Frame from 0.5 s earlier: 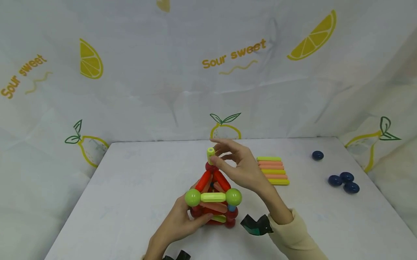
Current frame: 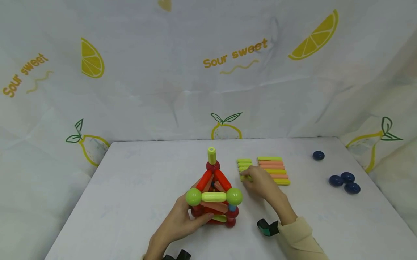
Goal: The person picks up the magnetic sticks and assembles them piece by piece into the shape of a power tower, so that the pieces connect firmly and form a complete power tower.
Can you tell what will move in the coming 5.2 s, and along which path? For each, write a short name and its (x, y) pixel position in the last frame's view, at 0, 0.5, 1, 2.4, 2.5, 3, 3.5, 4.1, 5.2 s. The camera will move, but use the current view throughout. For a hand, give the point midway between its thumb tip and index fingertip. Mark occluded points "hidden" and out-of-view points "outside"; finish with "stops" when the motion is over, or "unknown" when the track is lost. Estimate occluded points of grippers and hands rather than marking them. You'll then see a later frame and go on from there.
magnetic stick and ball tower: (214, 197) (214, 198) (213, 198) (214, 197) (214, 197) (220, 186) (212, 193) (211, 193) (223, 184)
short lime green magnetic stick: (212, 155) (212, 155) (212, 155) (212, 155) (212, 155) (221, 142) stops
short lime green magnetic stick: (245, 178) (240, 165) (234, 187) (245, 168) stops
short lime green magnetic stick: hidden hidden hidden (249, 174) (244, 168) (233, 161) (201, 168) stops
left hand: (218, 201) (219, 201) (220, 203) (221, 210) (222, 209) (229, 197) stops
right hand: (246, 180) (242, 168) (239, 189) (250, 175) (251, 168) (235, 162) (202, 170) (204, 168) (337, 176)

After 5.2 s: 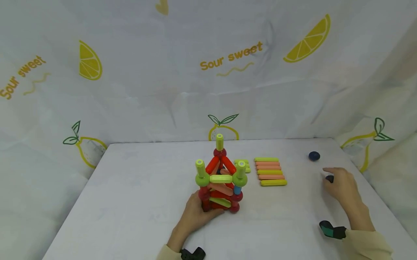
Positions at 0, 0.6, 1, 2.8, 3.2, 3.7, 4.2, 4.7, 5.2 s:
dark blue magnetic ball: (330, 178) (296, 147) (230, 125) (219, 130) stops
dark blue magnetic ball: (346, 187) (346, 187) (346, 187) (349, 185) (307, 146) (248, 151) (244, 158) stops
right hand: (332, 176) (298, 149) (234, 128) (351, 183) (309, 148) (248, 155) (241, 161) (315, 133) (341, 173)

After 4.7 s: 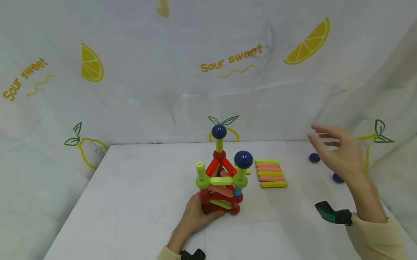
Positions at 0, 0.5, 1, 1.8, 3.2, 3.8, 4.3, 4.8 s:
magnetic stick and ball tower: (220, 186) (220, 185) (220, 186) (214, 199) (221, 185) stops
dark blue magnetic ball: (338, 178) (339, 176) (313, 140) (192, 156) (200, 156) stops
long yellow magnetic stick: (274, 184) (274, 184) (274, 184) (274, 184) (274, 184) (266, 185) (258, 131) (230, 127)
left hand: (226, 200) (227, 199) (226, 200) (227, 201) (198, 176) (208, 172) stops
right hand: (315, 136) (342, 175) (316, 141) (190, 157) (269, 170) (269, 189) (255, 134) (228, 130)

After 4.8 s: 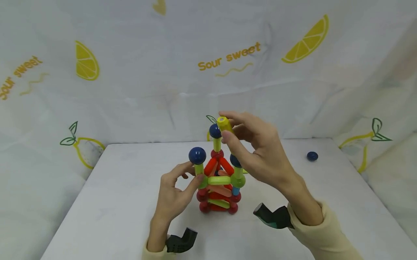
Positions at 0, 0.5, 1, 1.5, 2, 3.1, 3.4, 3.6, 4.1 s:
long yellow magnetic stick: (226, 129) (229, 130) (225, 130) (219, 143) (217, 160) (215, 165) (216, 165) (217, 167) (219, 169)
left hand: (206, 171) (206, 171) (207, 170) (207, 171) (207, 171) (206, 171) (206, 171) (206, 171) (207, 181)
right hand: (225, 130) (224, 133) (222, 131) (217, 144) (217, 163) (214, 166) (214, 166) (215, 162) (240, 184)

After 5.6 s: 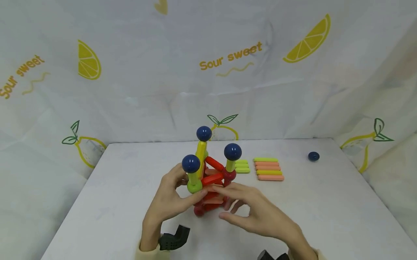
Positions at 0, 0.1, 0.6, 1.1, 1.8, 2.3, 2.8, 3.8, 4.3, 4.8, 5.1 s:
short lime green magnetic stick: (231, 165) (231, 166) (233, 173) stops
dark blue magnetic ball: (233, 152) (233, 152) (236, 160) (233, 162) stops
long pink magnetic stick: (270, 178) (270, 178) (266, 180) (263, 181) (221, 139) (210, 163) (210, 169) (212, 173) stops
left hand: (209, 180) (209, 179) (209, 177) (206, 176) (199, 175) (199, 175) (199, 175) (200, 175) (203, 176) (195, 177) (198, 162)
right hand: (220, 204) (236, 197) (265, 185) (265, 182) (224, 135) (208, 162) (207, 173) (210, 162) (227, 140) (259, 168) (268, 178)

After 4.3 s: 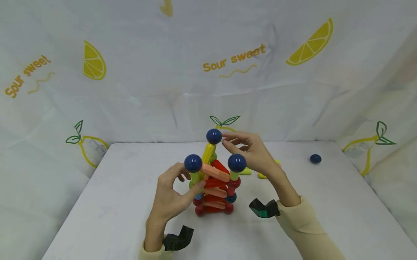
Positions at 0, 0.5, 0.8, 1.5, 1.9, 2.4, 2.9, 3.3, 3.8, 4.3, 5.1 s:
magnetic stick and ball tower: (214, 185) (214, 185) (214, 184) (214, 185) (214, 186) (213, 185) (214, 182) (214, 182) (224, 193) (224, 195) (226, 195)
short lime green magnetic stick: (235, 176) (235, 176) (235, 176) (234, 175) (234, 175) (227, 191) (214, 185) (214, 185) (205, 186) (206, 186) (209, 187)
short lime green magnetic stick: (195, 176) (195, 176) (195, 176) (195, 182) (196, 183) (192, 169) (194, 154) (194, 154) hidden hidden hidden
dark blue magnetic ball: (237, 163) (237, 163) (237, 163) (237, 163) (237, 163) (227, 179) (212, 173) (211, 171) (201, 172) (202, 172) (205, 172)
dark blue magnetic ball: (194, 163) (194, 163) (194, 163) (193, 167) (193, 169) (191, 156) (194, 141) (194, 142) (221, 141) stops
dark blue magnetic ball: (214, 136) (214, 136) (214, 136) (211, 138) (209, 139) (228, 143) (233, 142) (233, 142) (246, 170) (247, 172) (247, 177)
long yellow magnetic stick: (208, 155) (208, 155) (208, 155) (206, 157) (205, 157) (212, 158) (214, 153) (214, 152) (234, 166) (235, 167) hidden
long pink magnetic stick: (216, 173) (216, 173) (216, 173) (215, 175) (216, 176) (209, 176) (201, 158) (201, 158) (215, 166) (216, 162) (219, 161)
long yellow magnetic stick: (263, 176) (263, 176) (266, 175) (265, 178) (258, 157) (255, 160) (256, 165) (254, 165) (228, 168) (224, 172) (227, 180)
left hand: (205, 176) (198, 178) (201, 163) (205, 164) (211, 176) (208, 171) (192, 162) (216, 169) (217, 174) (201, 174) (208, 176)
right hand: (229, 141) (261, 170) (270, 180) (266, 176) (260, 153) (259, 158) (261, 165) (257, 166) (234, 166) (223, 174) (225, 182)

